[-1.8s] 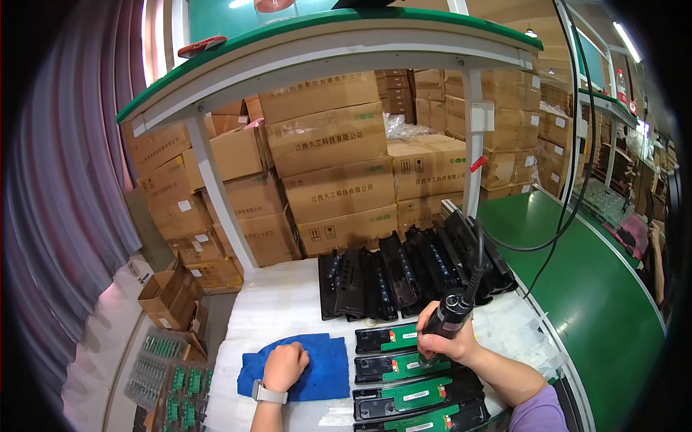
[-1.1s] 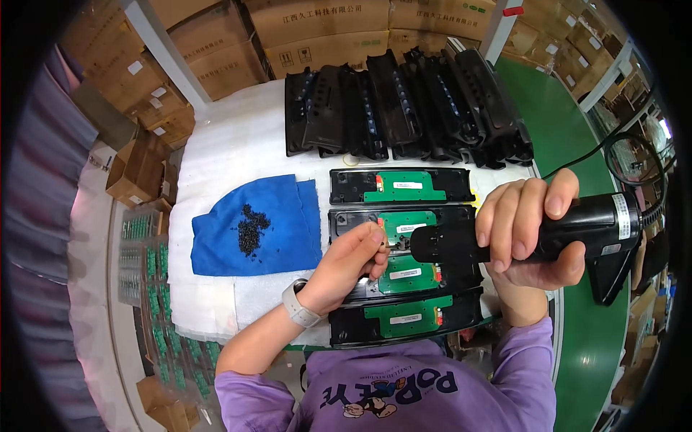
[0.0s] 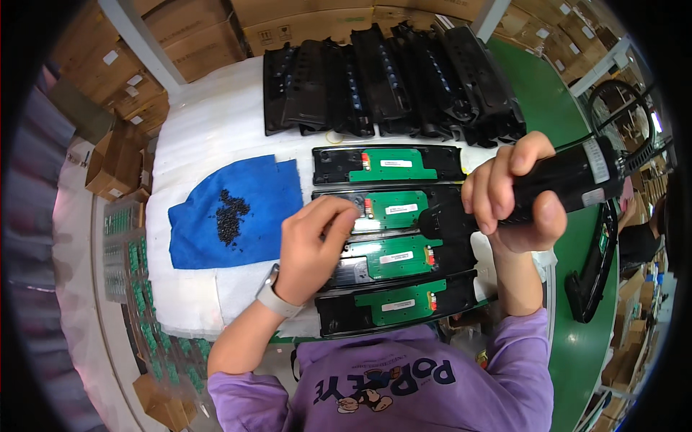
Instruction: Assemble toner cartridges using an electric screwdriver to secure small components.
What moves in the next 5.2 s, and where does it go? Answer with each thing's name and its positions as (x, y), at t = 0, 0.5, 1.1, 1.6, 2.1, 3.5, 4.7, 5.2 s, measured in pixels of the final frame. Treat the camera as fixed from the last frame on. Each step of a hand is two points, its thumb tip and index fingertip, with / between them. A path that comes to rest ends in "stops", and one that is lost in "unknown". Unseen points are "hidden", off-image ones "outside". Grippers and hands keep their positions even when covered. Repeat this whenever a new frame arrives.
black electric screwdriver: (530, 192) (529, 189) (521, 197) (543, 210) (514, 210) (488, 190) (524, 221) (540, 207)
left hand: (350, 213)/(349, 213) (345, 217)/(345, 210) (345, 213)/(350, 209) (355, 220)/(357, 204) (377, 256)/(383, 245) (387, 266)/(390, 255) (238, 203)/(233, 204) (320, 199)/(329, 208)
right hand: (555, 205)/(520, 160) (512, 201)/(501, 167) (483, 208)/(488, 189) (580, 226)/(547, 181) (571, 211)/(536, 173) (425, 217)/(442, 197) (522, 259)/(511, 207) (561, 237)/(530, 184)

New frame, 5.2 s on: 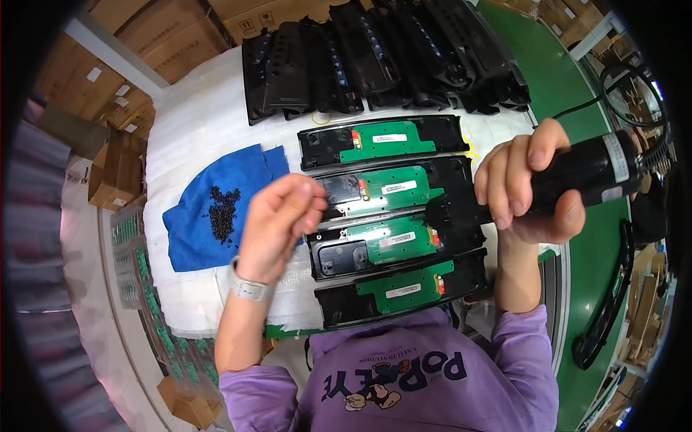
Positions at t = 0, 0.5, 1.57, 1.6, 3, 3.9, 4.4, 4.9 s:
black electric screwdriver: (554, 181) (534, 201) (525, 197) (525, 195) (532, 188) (494, 155) (448, 145) (488, 178)
left hand: (308, 185)/(320, 194) (353, 214)/(367, 224) (367, 241)/(375, 230) (368, 242)/(375, 231) (368, 232)/(372, 215) (303, 199)/(305, 185) (324, 195)/(334, 187) (318, 196)/(337, 198)
right hand: (579, 218)/(540, 154) (614, 227)/(560, 150) (601, 210)/(552, 151) (601, 207)/(554, 150) (561, 203)/(528, 156) (445, 179)/(431, 140) (374, 192)/(386, 161) (403, 231)/(415, 182)

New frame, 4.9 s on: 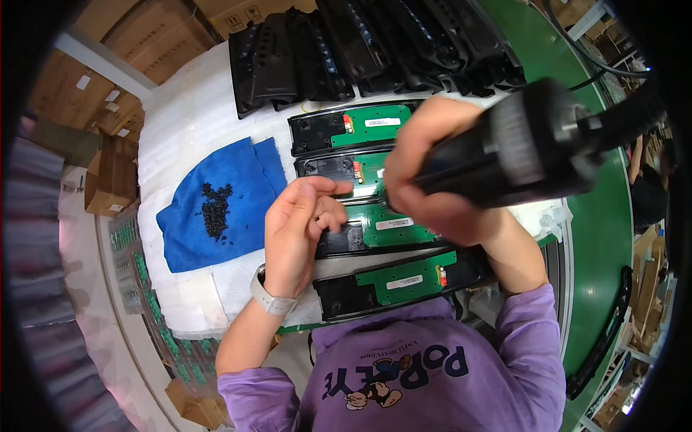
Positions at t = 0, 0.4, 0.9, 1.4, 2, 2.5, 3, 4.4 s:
black electric screwdriver: (492, 157) (538, 165) (540, 169) (529, 174) (492, 154) (454, 153) (534, 157) (497, 188)
left hand: (311, 186)/(331, 187) (338, 196)/(347, 201) (363, 230)/(358, 227) (361, 229)/(359, 225) (316, 195)/(316, 183) (324, 188)/(334, 184) (329, 193)/(338, 194) (366, 230)/(364, 215)
right hand: (401, 219)/(412, 164) (612, 179)/(553, 119) (620, 175)/(565, 116) (604, 186)/(544, 121) (433, 194)/(421, 146) (375, 208)/(395, 190) (594, 163)/(516, 104) (551, 145)/(477, 108)

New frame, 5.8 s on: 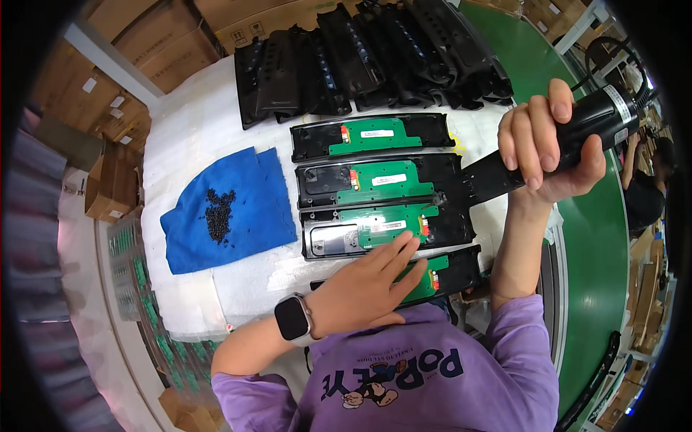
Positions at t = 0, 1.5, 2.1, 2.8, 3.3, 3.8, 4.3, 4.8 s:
black electric screwdriver: (546, 149) (532, 146) (533, 168) (527, 180) (516, 169) (481, 162) (465, 188) (497, 170)
left hand: (404, 314)/(425, 266) (238, 192)/(244, 191) (361, 205)/(370, 202) (364, 213)/(375, 217) (365, 228)/(369, 226) (364, 216)/(370, 212) (358, 210)/(364, 207) (357, 210)/(363, 203)
right hand: (606, 158)/(566, 112) (565, 174)/(519, 119) (592, 169)/(557, 117) (574, 198)/(527, 141) (569, 163)/(522, 123) (422, 202)/(424, 169) (404, 224)/(409, 190) (459, 219)/(439, 175)

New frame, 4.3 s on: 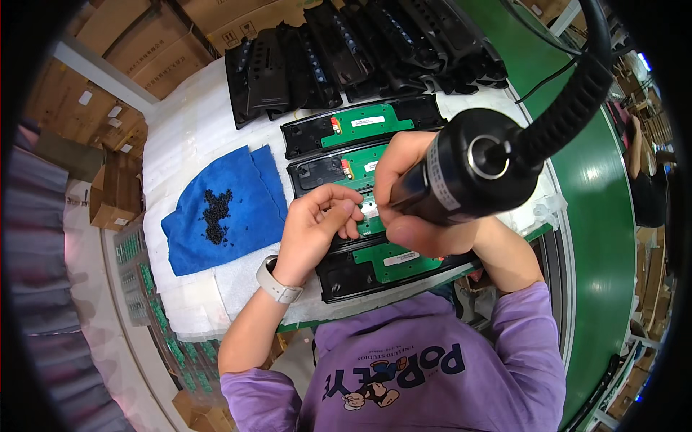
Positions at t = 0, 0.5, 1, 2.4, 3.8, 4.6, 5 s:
black electric screwdriver: (454, 175) (486, 154) (495, 149) (505, 162) (522, 111) (465, 121) (552, 131)
left hand: (352, 203)/(359, 200) (351, 203)/(357, 196) (364, 227)/(362, 218) (344, 188)/(347, 190) (332, 193)/(341, 187) (346, 203)/(342, 195) (327, 199)/(327, 214)
right hand: (391, 216)/(396, 180) (446, 208)/(425, 162) (552, 139)/(495, 108) (448, 206)/(444, 166) (499, 108)/(480, 95) (430, 149)/(443, 115) (559, 148)/(517, 139)

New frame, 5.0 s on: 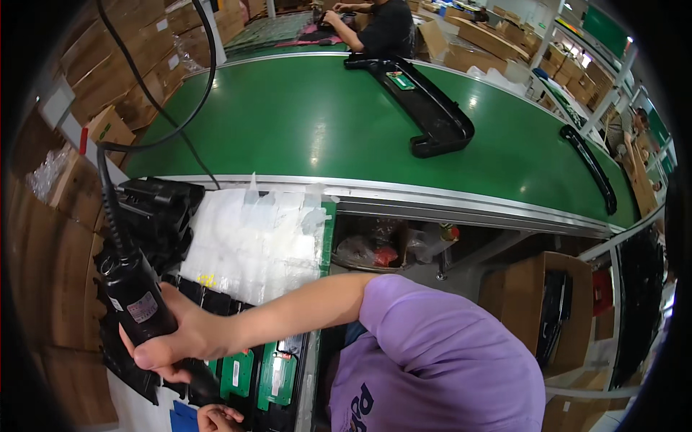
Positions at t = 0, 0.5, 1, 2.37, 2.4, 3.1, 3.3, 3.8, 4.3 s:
black electric screwdriver: (149, 319) (156, 348) (143, 362) (147, 408) (151, 406) (174, 354) (165, 371) (164, 369) (161, 385)
left hand: (210, 405)/(222, 410) (218, 408)/(222, 414) (213, 411)/(205, 403) (203, 418)/(199, 420) (198, 424)/(193, 425) outside (180, 416)/(185, 412) (208, 397)/(213, 388) (214, 394)/(222, 384)
right hand: (141, 362)/(151, 356) (152, 390)/(152, 381) (122, 349)/(125, 359) (164, 426)/(146, 401) (160, 420)/(143, 394) (182, 366)/(163, 340) (169, 381)/(153, 352) (144, 341)/(118, 343) (162, 384)/(135, 362)

